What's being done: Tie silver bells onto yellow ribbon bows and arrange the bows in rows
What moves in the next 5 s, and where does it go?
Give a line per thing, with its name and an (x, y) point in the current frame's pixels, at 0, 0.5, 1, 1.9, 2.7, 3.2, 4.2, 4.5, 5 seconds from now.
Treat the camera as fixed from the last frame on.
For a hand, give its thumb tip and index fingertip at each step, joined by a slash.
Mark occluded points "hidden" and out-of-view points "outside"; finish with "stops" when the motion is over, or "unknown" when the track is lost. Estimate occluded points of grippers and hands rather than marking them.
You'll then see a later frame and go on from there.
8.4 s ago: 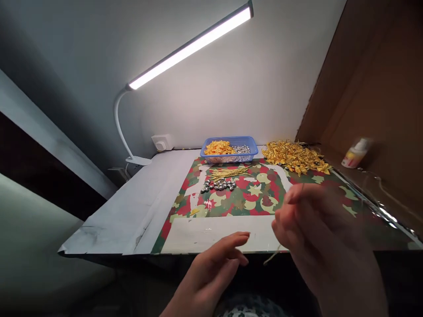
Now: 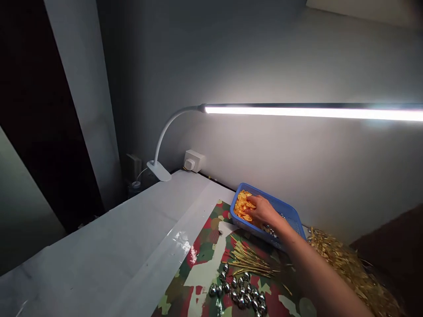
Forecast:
bunch of yellow ribbon bows: (250, 205) (265, 197) outside outside stops
right hand: (245, 206)/(245, 200) (262, 192)/(264, 190) outside outside outside outside outside outside outside

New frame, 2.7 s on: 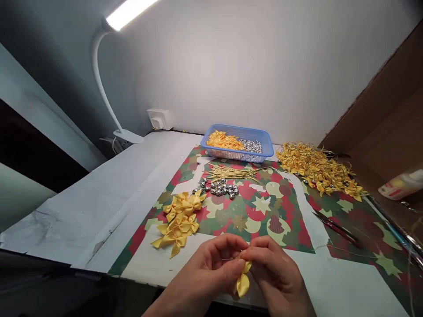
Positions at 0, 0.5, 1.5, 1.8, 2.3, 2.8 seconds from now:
yellow ribbon bow: (243, 276) (240, 262) (233, 267) (232, 268) (231, 262) (235, 265)
left hand: (246, 253)/(250, 253) (240, 252)/(240, 238) (227, 257)/(226, 276) (225, 265)/(227, 276) (234, 267)/(236, 251) (238, 254)/(234, 274)
right hand: (250, 259)/(239, 259) (252, 261)/(250, 255) (246, 267)/(243, 279) (245, 268)/(244, 282) (241, 262)/(235, 255) (249, 247)/(241, 240)

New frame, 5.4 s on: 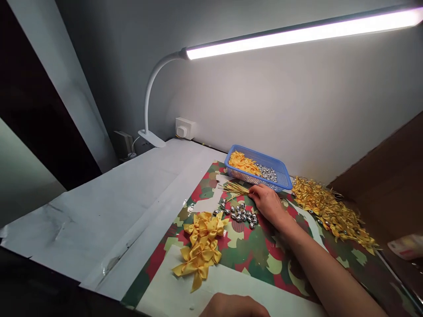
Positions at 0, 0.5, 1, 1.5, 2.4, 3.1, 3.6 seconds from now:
yellow ribbon bow: hidden hidden (235, 251) outside outside outside outside
right hand: (248, 195)/(249, 192) (232, 248)/(228, 253) (244, 255)/(247, 267) (279, 294)/(272, 310) (286, 303)/outside (285, 313)/outside (277, 315)/(270, 297)

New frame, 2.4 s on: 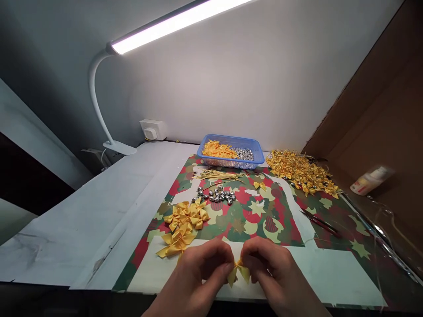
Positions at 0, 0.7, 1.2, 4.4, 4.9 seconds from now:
yellow ribbon bow: (239, 270) (236, 272) (236, 264) (263, 187) (269, 190)
left hand: (234, 261)/(234, 273) (230, 262)/(229, 278) (240, 267)/(234, 245) unknown
right hand: (249, 257)/(249, 272) (249, 265)/(251, 278) (243, 268)/(235, 257) (265, 187)/(261, 182) (210, 222)/(197, 224)

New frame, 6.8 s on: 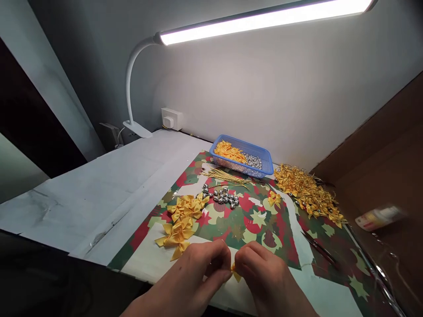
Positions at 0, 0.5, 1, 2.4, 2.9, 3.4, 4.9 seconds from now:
yellow ribbon bow: (235, 272) (235, 271) (235, 264) (243, 260) (276, 205) (273, 206) (273, 206)
left hand: (226, 269)/(226, 282) (226, 268)/(226, 279) (235, 270)/(234, 249) (246, 256)/(230, 279) unknown
right hand: (244, 264)/(242, 279) (244, 266)/(246, 280) (246, 266)/(240, 267) (244, 250)/(238, 265) (275, 202)/(275, 204) (278, 202)/(278, 203) (240, 252)/(234, 244)

